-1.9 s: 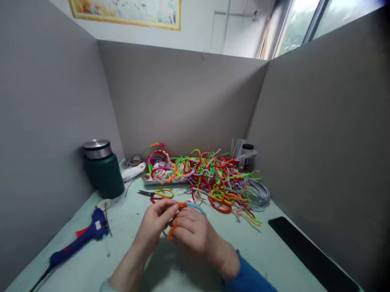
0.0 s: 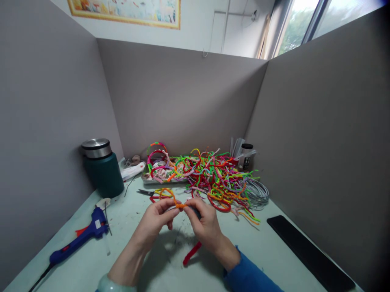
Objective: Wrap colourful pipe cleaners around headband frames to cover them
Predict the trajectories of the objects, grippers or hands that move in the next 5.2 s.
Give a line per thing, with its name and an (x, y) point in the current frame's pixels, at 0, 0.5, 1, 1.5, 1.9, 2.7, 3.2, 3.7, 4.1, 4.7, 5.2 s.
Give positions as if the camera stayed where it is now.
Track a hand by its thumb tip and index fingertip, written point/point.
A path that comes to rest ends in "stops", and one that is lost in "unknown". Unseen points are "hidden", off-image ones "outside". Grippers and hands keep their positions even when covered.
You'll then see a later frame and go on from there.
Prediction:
orange pipe cleaner: (175, 200) (172, 202) (169, 206) (177, 218) (180, 207) (177, 206) (172, 203) (173, 201) (171, 205) (169, 211) (173, 222)
left hand: (181, 209)/(183, 204) (179, 207)/(181, 203) (174, 200)/(180, 205) (181, 209)/(180, 205) (180, 209)/(182, 204) (176, 200)/(181, 219) (176, 201)/(176, 217) (181, 206)/(180, 215) (181, 209)/(182, 205) (177, 201)/(179, 210) (184, 210)/(180, 207)

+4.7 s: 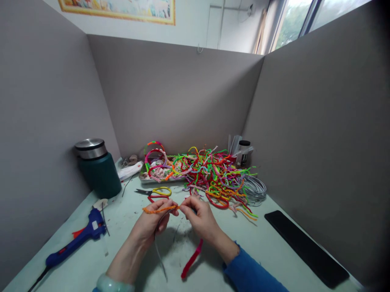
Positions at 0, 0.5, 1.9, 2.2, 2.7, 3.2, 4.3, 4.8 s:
orange pipe cleaner: (166, 210) (170, 221) (176, 202) (173, 199) (171, 201) (171, 211) (177, 207) (181, 203)
left hand: (173, 200)/(176, 208) (181, 209)/(177, 206) (174, 206)/(178, 197) (174, 202)/(173, 206) (177, 204)/(176, 210) (177, 206)/(178, 206) (177, 209)/(178, 205) (180, 206)/(174, 220)
right hand: (183, 206)/(182, 211) (183, 206)/(182, 210) (183, 205)/(178, 205) (185, 203)/(180, 203) (181, 207)/(177, 210) (182, 205)/(178, 207) stops

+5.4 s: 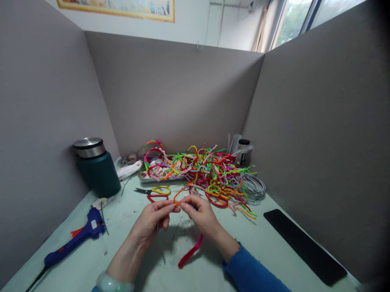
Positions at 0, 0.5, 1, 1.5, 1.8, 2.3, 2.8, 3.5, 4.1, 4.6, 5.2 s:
orange pipe cleaner: (175, 200) (179, 199) (183, 204) (180, 212) (178, 213) (176, 207) (177, 204) (176, 201) (178, 202) (179, 202) (175, 207)

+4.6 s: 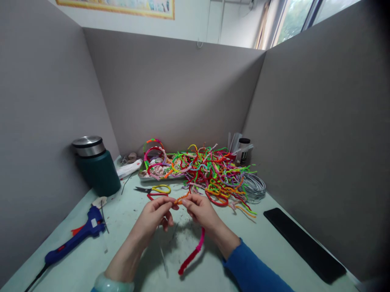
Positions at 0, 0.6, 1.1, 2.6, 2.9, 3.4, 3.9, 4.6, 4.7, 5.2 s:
headband frame partly wrapped in red, pink and blue: (200, 244) (201, 243) (200, 243) (201, 242) (200, 242) (195, 234) (197, 236) (199, 241) stops
orange pipe cleaner: (179, 200) (175, 206) (177, 203) (176, 200) (176, 202) (175, 208) (177, 203) stops
left hand: (176, 202)/(177, 203) (178, 204)/(175, 202) (178, 204)/(171, 204) (175, 202)/(177, 200) (173, 199)/(176, 198) (173, 202)/(174, 215) (177, 206)/(178, 208) (175, 203)/(174, 198) (176, 204)/(174, 196) (173, 196)/(175, 204)
right hand: (182, 200)/(180, 205) (182, 201)/(182, 206) (183, 198)/(184, 205) (184, 199)/(184, 204) (184, 199)/(183, 204) (183, 208)/(179, 208) (185, 202)/(181, 204) (184, 199)/(183, 205) stops

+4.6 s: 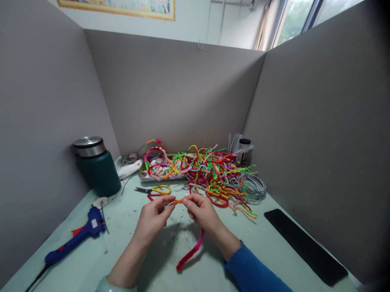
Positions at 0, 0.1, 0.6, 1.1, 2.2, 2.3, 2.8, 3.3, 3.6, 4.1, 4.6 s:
left hand: (175, 204)/(175, 199) (176, 205)/(175, 197) (174, 196)/(175, 204) (174, 200)/(175, 200) (176, 200)/(173, 212) (179, 203)/(175, 208) (177, 205)/(175, 207) (175, 199)/(174, 207) (172, 198)/(176, 205) (173, 200)/(174, 202) (174, 199)/(173, 202)

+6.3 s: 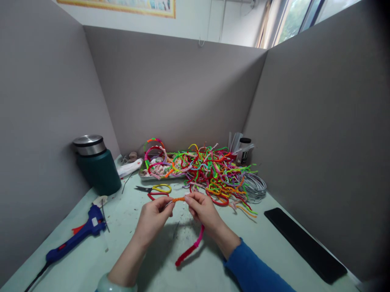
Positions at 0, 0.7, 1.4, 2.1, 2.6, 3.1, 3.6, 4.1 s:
left hand: (177, 203)/(176, 203) (176, 200)/(171, 192) (174, 203)/(174, 199) (175, 201)/(173, 200) (172, 196)/(172, 203) (173, 201)/(167, 207) (177, 205)/(176, 201) (177, 203)/(176, 203)

